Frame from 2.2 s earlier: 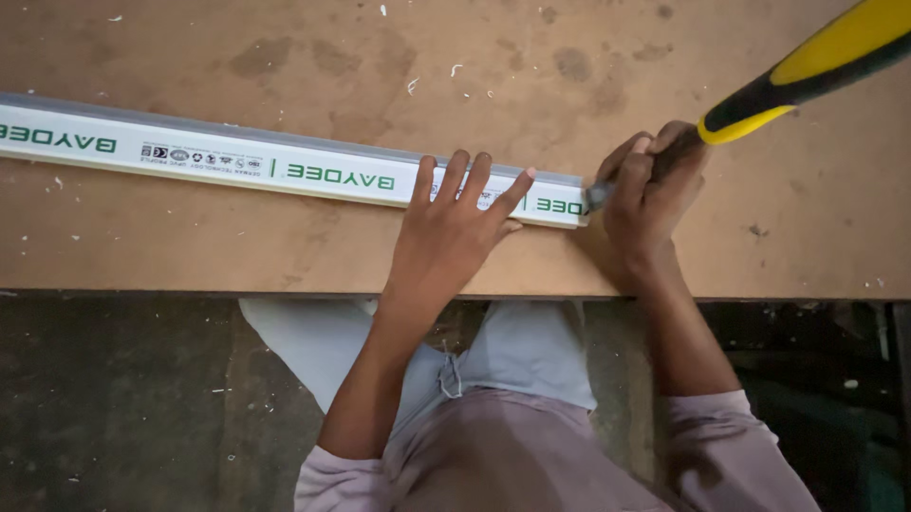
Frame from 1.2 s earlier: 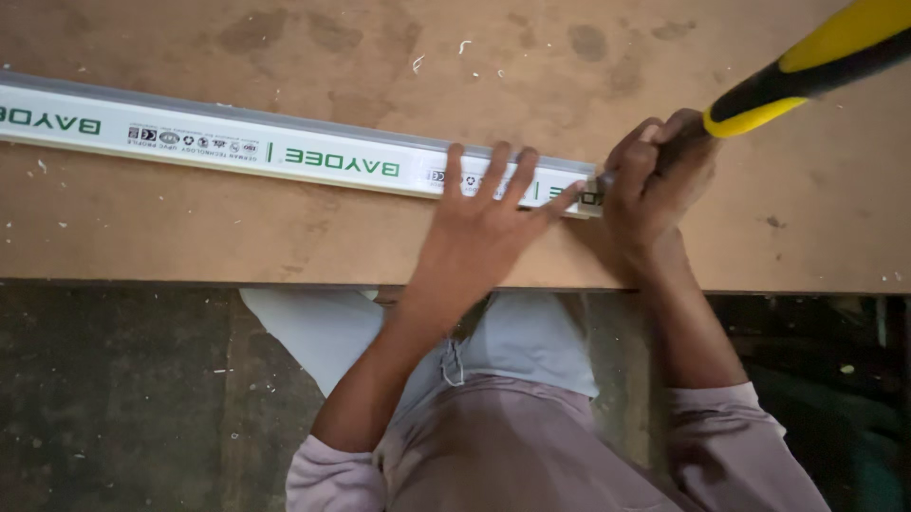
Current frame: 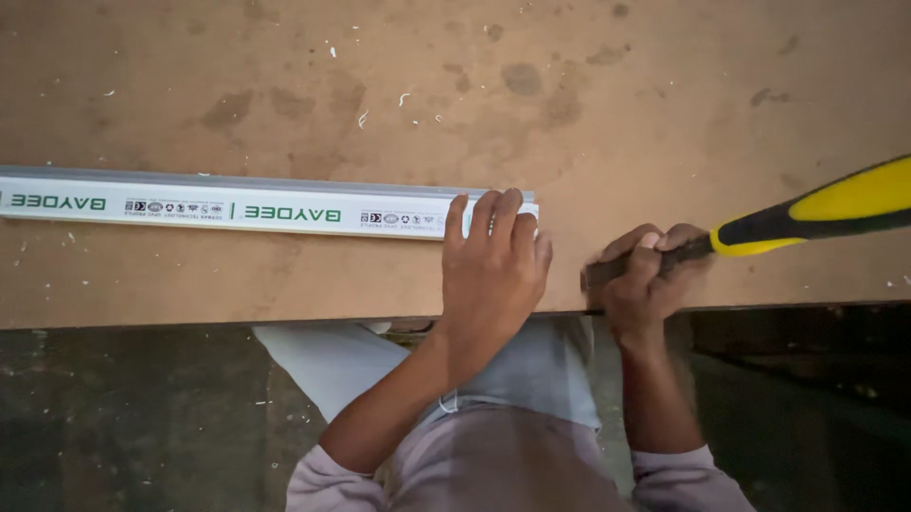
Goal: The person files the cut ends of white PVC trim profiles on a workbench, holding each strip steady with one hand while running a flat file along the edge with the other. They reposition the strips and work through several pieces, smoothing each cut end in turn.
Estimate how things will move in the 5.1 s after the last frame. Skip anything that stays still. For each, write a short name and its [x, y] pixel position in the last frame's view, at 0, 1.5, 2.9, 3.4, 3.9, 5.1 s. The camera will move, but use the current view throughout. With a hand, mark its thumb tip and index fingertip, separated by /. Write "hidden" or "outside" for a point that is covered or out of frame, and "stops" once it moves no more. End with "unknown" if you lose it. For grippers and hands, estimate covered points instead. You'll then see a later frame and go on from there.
white PVC trim profile with green lettering: [263, 208] [259, 212] [276, 194] [276, 205] [271, 210] [271, 211]
flat chisel-like file with yellow and black handle: [733, 238] [731, 213] [746, 214] [741, 209] [748, 143] [687, 199]
left hand: [539, 237]/[525, 220] [534, 294]/[524, 219] [521, 281]/[558, 211] [540, 264]/[552, 194] [545, 264]/[539, 191] [535, 266]/[538, 194]
right hand: [647, 240]/[663, 243] [643, 226]/[656, 222] [651, 216]/[666, 218] [647, 216]/[664, 212] [639, 166]/[654, 163] [594, 214]/[588, 239]

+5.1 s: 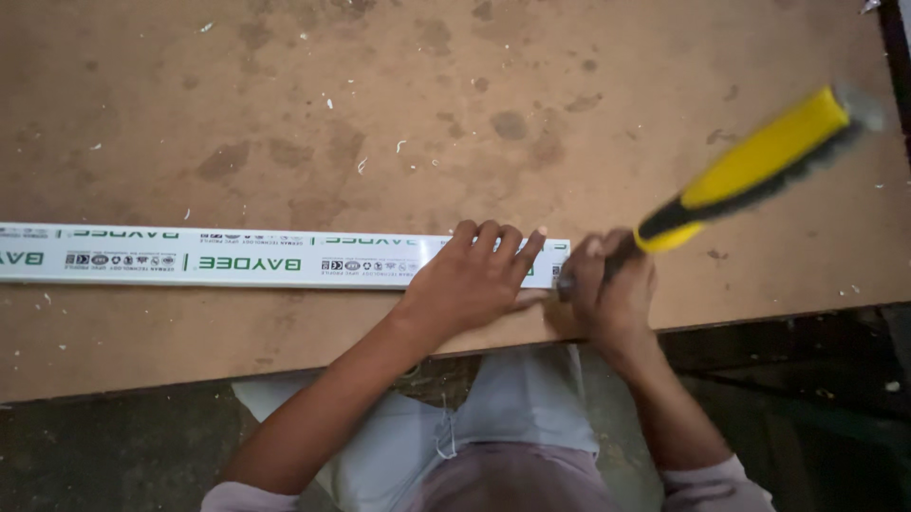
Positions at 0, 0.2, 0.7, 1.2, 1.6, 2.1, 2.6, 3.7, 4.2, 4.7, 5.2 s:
white PVC trim profile with green lettering: [270, 259] [277, 259] [299, 258] [288, 257] [289, 258] [295, 253] [282, 255] [288, 255] [281, 250] [279, 235] [287, 230]
flat chisel-like file with yellow and black handle: [669, 228] [695, 280] [732, 227] [725, 220] [720, 218] [720, 216] [714, 216] [606, 388] [594, 310] [648, 365] [612, 341]
left hand: [535, 298]/[533, 230] [539, 295]/[534, 227] [566, 294]/[555, 273] [545, 289]/[548, 267] [540, 218]/[528, 207] [564, 251]/[560, 235] [532, 206]/[535, 184] [559, 330]/[563, 307] [535, 236]/[547, 205] [529, 248]/[506, 188] [528, 245]/[506, 171]
right hand: [585, 245]/[581, 269] [613, 285]/[616, 295] [650, 250]/[667, 245] [650, 250]/[664, 239] [646, 245]/[661, 241] [647, 247]/[663, 240] [646, 251]/[660, 245] [593, 391]/[623, 369] [616, 340]/[621, 305] [668, 424]/[684, 391] [622, 399]/[641, 368]

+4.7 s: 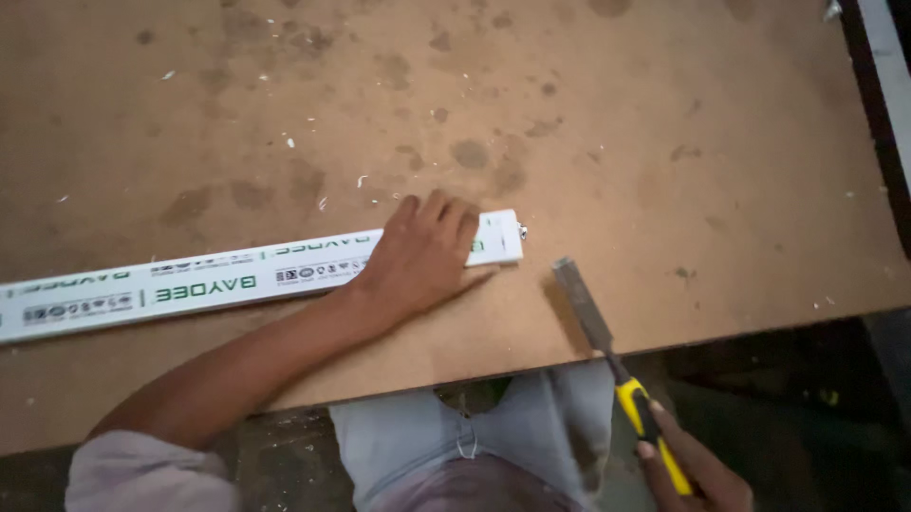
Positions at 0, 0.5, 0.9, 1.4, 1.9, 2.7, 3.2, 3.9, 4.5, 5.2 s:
flat chisel-like file with yellow and black handle: [626, 384] [585, 364] [582, 369] [581, 371] [574, 365] [575, 355] [572, 351] [563, 333] [569, 338] [558, 322]
left hand: [495, 275]/[470, 216] [494, 272]/[468, 200] [493, 270]/[468, 201] [492, 263]/[465, 200] stops
right hand: [648, 445]/[663, 410] [597, 423]/[614, 390] [598, 434]/[615, 397] [594, 440]/[611, 401] [585, 425]/[607, 389] [587, 419]/[605, 382] [580, 407]/[595, 368] [573, 398]/[590, 356] [576, 395]/[593, 355] [570, 389]/[586, 348]

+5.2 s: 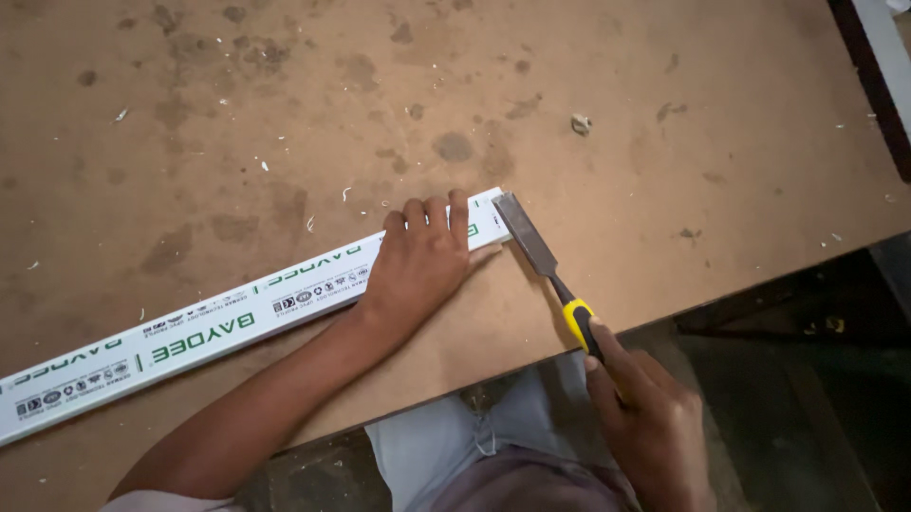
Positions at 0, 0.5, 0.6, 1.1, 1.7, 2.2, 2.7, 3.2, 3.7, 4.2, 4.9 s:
flat chisel-like file with yellow and black handle: [571, 304] [576, 311] [578, 317] [577, 317] [574, 312] [579, 319] [579, 318] [579, 322] [572, 302] [568, 298] [594, 279]
right hand: [594, 370]/[604, 326] [597, 374]/[607, 328] [597, 375]/[605, 332] [597, 378]/[604, 334] [594, 371]/[602, 327] [595, 370]/[606, 328] [595, 374]/[603, 329] [597, 373]/[604, 328] [596, 364]/[603, 323] [590, 363]/[594, 317] [605, 334]/[622, 305]

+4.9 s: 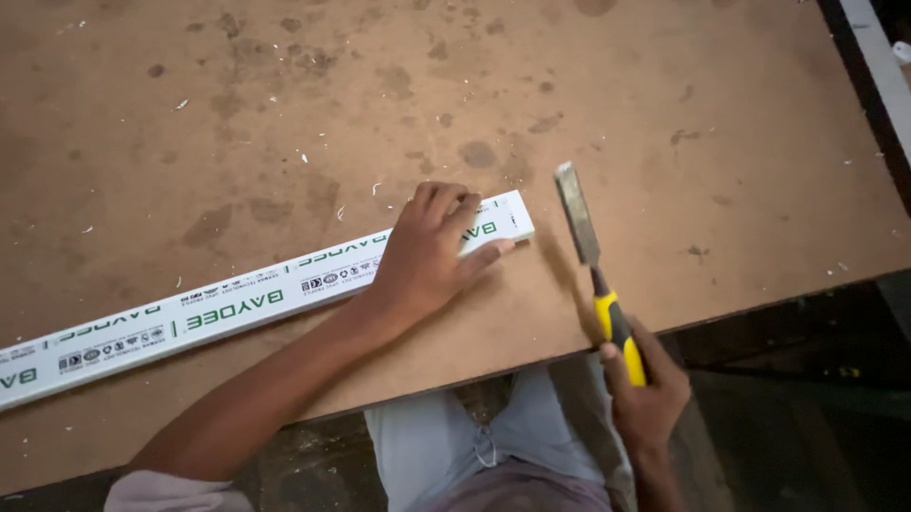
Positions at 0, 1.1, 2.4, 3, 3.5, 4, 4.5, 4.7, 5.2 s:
white PVC trim profile with green lettering: [263, 293] [281, 291] [306, 287] [328, 210] [324, 241] [334, 279] stops
flat chisel-like file with yellow and black handle: [602, 292] [550, 342] [611, 355] [627, 376] [620, 428] [618, 462] [606, 464] [607, 466] [630, 489]
left hand: [507, 247]/[480, 195] [452, 202]/[446, 187] [512, 299]/[495, 271] [477, 258]/[428, 246] [468, 312]/[442, 274] [427, 318]/[374, 292] [414, 314]/[337, 285] stops
right hand: [610, 345]/[629, 319] [575, 377]/[599, 354] [637, 422]/[639, 393] [633, 426]/[644, 386] [646, 481]/[642, 448] [665, 509]/[637, 471] [651, 500]/[629, 466] [654, 503]/[631, 465] outside/[658, 495]

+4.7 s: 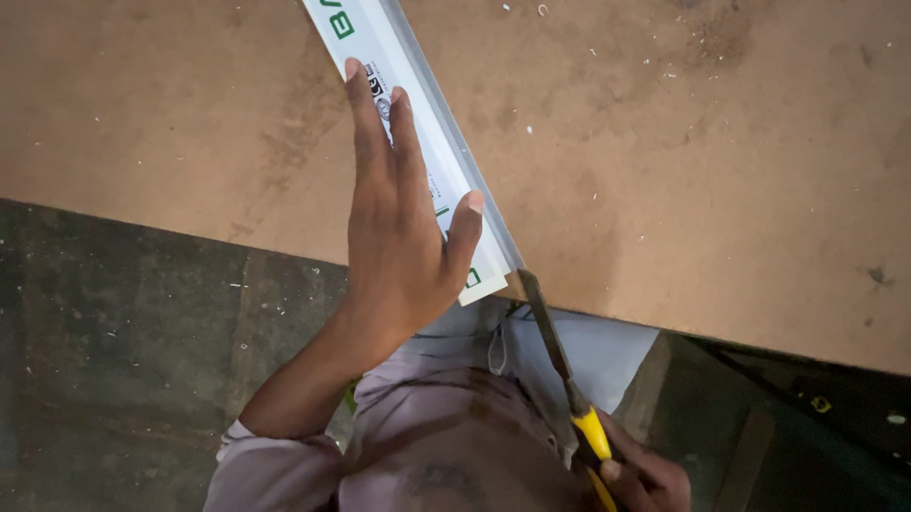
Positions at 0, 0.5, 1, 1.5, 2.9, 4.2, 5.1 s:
flat chisel-like file with yellow and black handle: [579, 407] [585, 427] [614, 437] [580, 419] [576, 436] [590, 402] [694, 352]
left hand: [471, 191]/[386, 100] [464, 189]/[393, 103] [467, 188]/[396, 97] [457, 185]/[395, 96] [463, 183]/[399, 94] [453, 171]/[415, 86] [459, 179]/[408, 86]
right hand: [608, 461]/[602, 417] [620, 488]/[608, 444] [636, 496]/[627, 449] [616, 472]/[604, 428] [618, 483]/[606, 440] [620, 446]/[612, 405] [691, 417]/[672, 402]

